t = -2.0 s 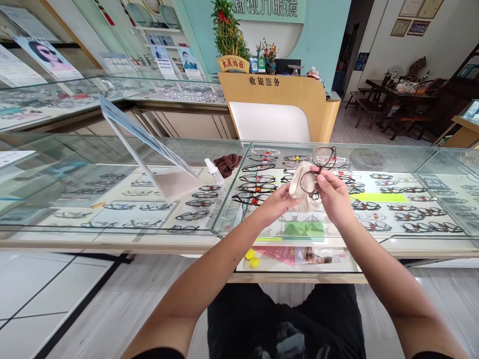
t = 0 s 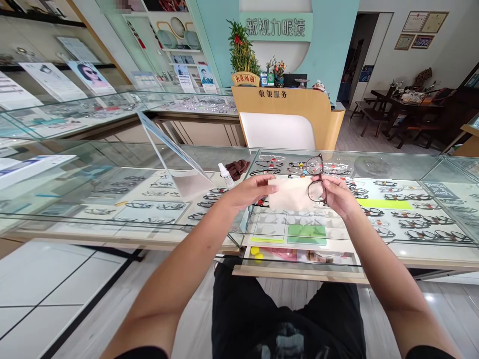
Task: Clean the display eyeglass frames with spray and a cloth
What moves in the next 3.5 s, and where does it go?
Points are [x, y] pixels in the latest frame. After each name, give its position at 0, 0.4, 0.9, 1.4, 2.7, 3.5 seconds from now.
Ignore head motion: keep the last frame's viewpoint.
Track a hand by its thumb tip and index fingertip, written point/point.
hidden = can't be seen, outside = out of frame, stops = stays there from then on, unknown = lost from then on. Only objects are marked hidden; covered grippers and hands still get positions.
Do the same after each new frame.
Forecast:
dark round eyeglass frames: [318, 178] [316, 180] [310, 188] [305, 191] [288, 181] [288, 181]
beige cleaning cloth: [290, 194] [282, 199] [292, 207] [293, 220] [292, 207] [292, 206]
left hand: [284, 190]/[276, 188] [291, 190]/[272, 188] [300, 196]/[290, 204] [308, 216]/[301, 205] [297, 201]/[291, 202] [296, 201]/[291, 199]
right hand: [322, 181]/[316, 178] [317, 184]/[312, 182] [303, 195]/[301, 192] [303, 202]/[297, 196] [301, 211]/[302, 218] [304, 208]/[304, 216]

